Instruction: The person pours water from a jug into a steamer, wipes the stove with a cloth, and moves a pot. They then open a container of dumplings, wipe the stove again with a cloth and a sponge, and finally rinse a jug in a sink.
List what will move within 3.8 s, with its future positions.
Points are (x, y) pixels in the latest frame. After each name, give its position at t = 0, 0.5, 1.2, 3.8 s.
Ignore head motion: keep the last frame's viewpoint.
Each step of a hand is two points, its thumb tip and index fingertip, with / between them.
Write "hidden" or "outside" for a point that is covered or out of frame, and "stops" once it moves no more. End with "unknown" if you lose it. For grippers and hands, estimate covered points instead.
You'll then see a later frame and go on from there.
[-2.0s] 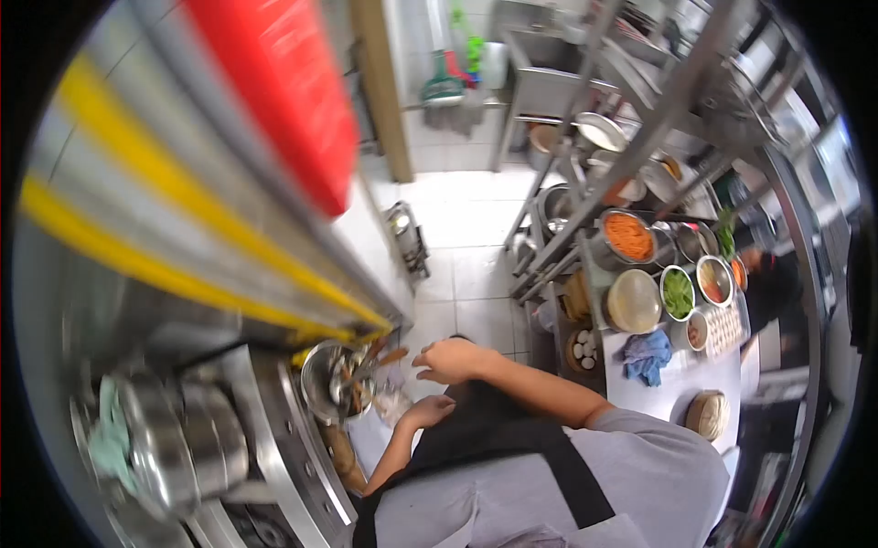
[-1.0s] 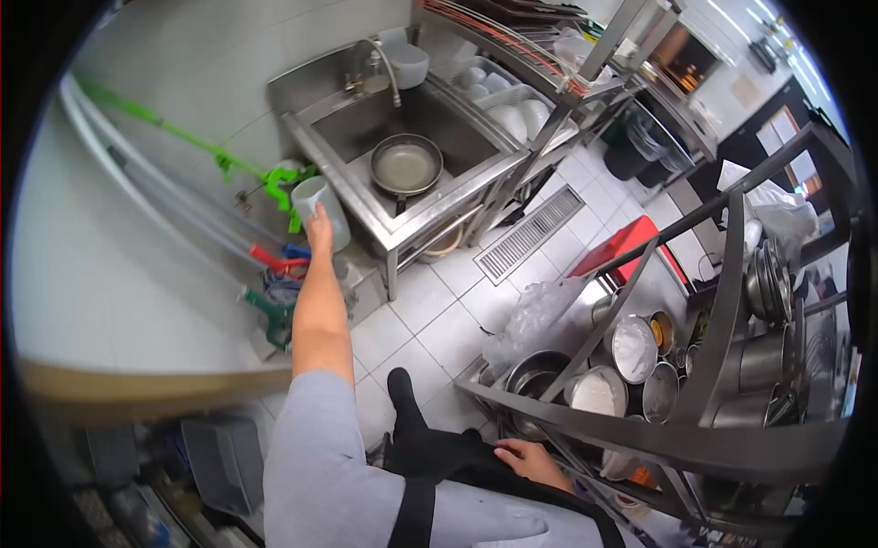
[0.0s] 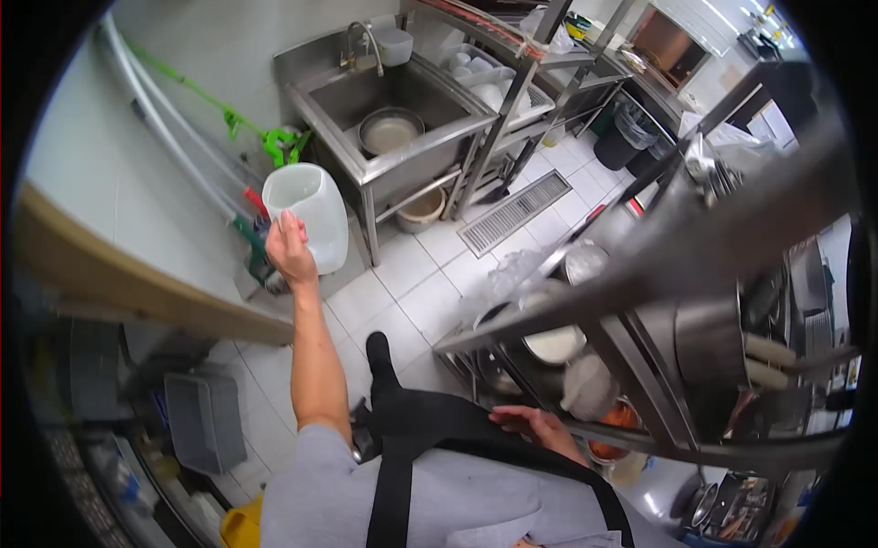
translucent white plastic jug: (309, 216) (430, 460) outside hidden
left hand: (282, 210)/(301, 221) (423, 515)/(430, 502) outside unknown
right hand: (534, 410)/(499, 408) (618, 526)/(569, 518) outside unknown

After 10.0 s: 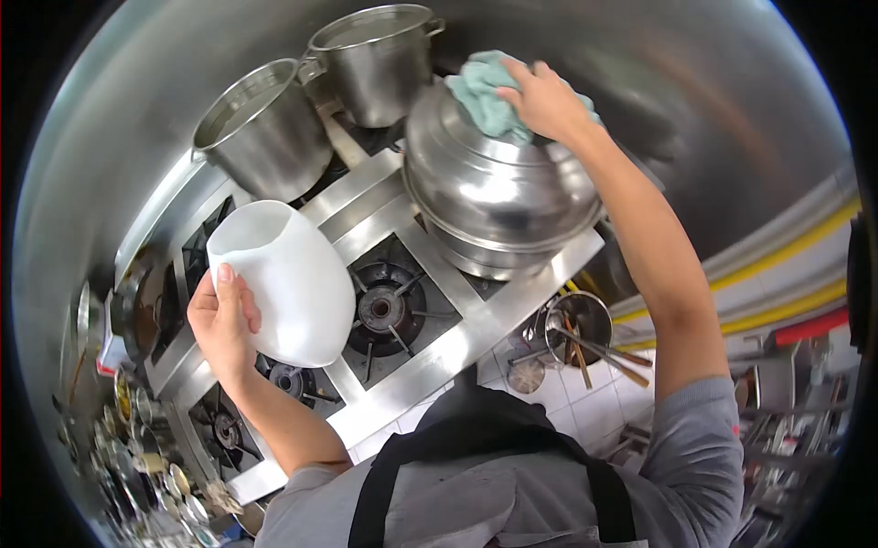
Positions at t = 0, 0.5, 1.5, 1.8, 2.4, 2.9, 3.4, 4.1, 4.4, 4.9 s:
translucent white plastic jug: (284, 282) (604, 422) (600, 521) (602, 522) (604, 523) (605, 523) (606, 523) (607, 523) (608, 523) (598, 519)
domed steel steamer lid: (501, 158) (539, 171) (539, 171) (539, 171) (539, 171) (539, 171) (539, 171) (539, 171) (539, 171) hidden
mint green cloth: (491, 93) (549, 112) (549, 112) (549, 112) (549, 112) (549, 112) (549, 112) (549, 112) (549, 112) hidden
left hand: (222, 260)/(243, 284) (601, 477)/(609, 458) (487, 332)/(489, 323) (487, 335)/(488, 325) (485, 333)/(486, 324) (484, 332)/(485, 324) (488, 332)/(491, 321) (487, 331)/(489, 321) (488, 337)/(489, 327) (563, 523)/(570, 515)
right hand: (504, 85)/(509, 53) (571, 455)/(586, 440) (594, 541)/(597, 536) (601, 541)/(600, 538) (602, 541)/(601, 539) (603, 541)/(601, 538) (604, 541)/(602, 538) (604, 540)/(603, 538) (604, 540)/(603, 537) (582, 520)/(591, 517)

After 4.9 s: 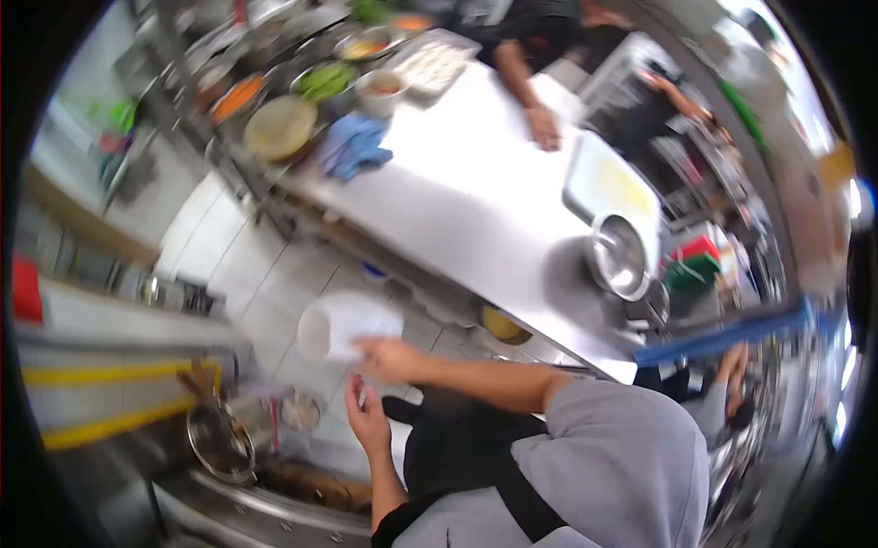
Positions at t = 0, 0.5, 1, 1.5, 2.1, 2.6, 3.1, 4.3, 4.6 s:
translucent white plastic jug: (348, 329) (253, 318) (109, 182) hidden hidden hidden hidden hidden hidden
left hand: (378, 386)/(365, 376) (244, 306)/(247, 316) (98, 174)/(107, 181) unknown
right hand: (359, 364)/(352, 341) (285, 316)/(276, 306) (186, 67)/(191, 59) (186, 64)/(203, 50) (241, 118)/(261, 124) unknown

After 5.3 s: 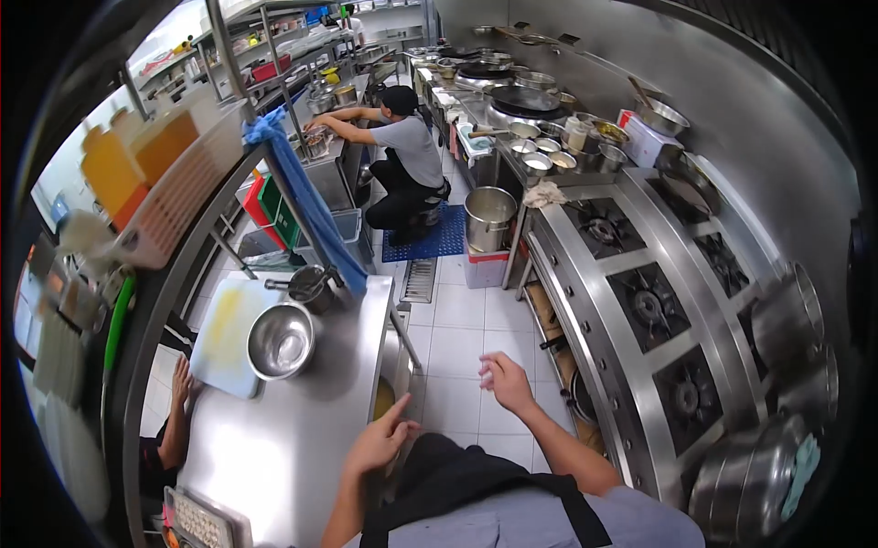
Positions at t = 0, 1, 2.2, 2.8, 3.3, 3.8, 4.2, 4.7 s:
left hand: (406, 423)/(409, 402) (412, 199)/(414, 207) (252, 253)/(253, 262) (231, 328)/(232, 334) (188, 296)/(189, 302) (177, 334)/(182, 340) (152, 400)/(155, 406) (175, 493)/(183, 512)
right hand: (489, 361)/(481, 362) (433, 187)/(439, 200) (266, 186)/(267, 189) (215, 183)/(213, 185) (163, 221)/(162, 224) (136, 292)/(135, 297) (139, 321)/(140, 329) (155, 355)/(159, 362)

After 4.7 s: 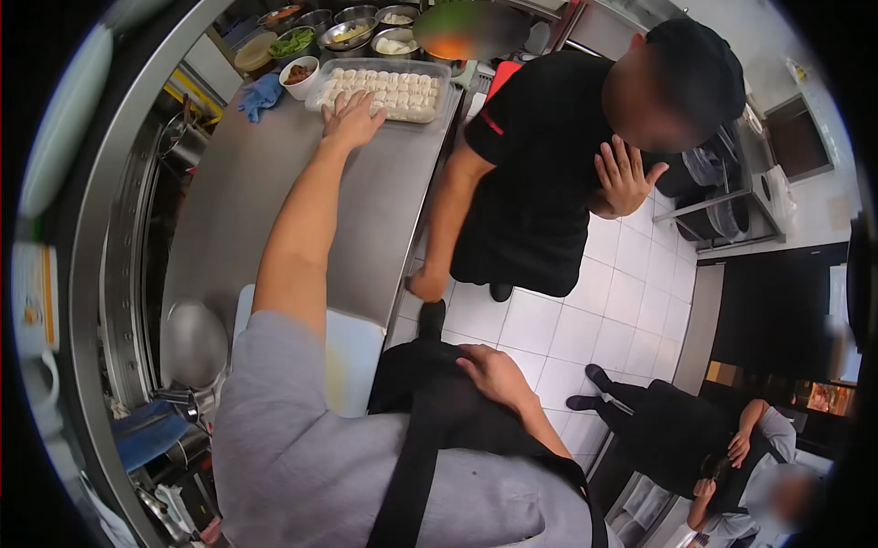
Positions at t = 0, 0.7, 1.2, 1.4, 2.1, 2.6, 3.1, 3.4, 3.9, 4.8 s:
clear plastic container of dumplings: (381, 92) (381, 92) (381, 92) (381, 92) (382, 91) (381, 93) (378, 108) (350, 144) (348, 207) (343, 208)
left hand: (382, 111)/(369, 92) (395, 98)/(379, 87) (393, 101)/(381, 88) (405, 101)/(393, 89) (324, 93)/(319, 78) (318, 92)/(314, 91) (313, 127)/(310, 129) (298, 190)/(294, 192) (287, 237)/(275, 238) (277, 217)/(269, 216)
right hand: (461, 361)/(463, 348) (464, 330)/(467, 321) (469, 330)/(474, 322) (471, 329)/(476, 322) (472, 328)/(478, 322) (468, 324)/(473, 318) (463, 321)/(468, 315) (458, 321)/(463, 314) (430, 245)/(430, 239) (421, 181)/(425, 181)

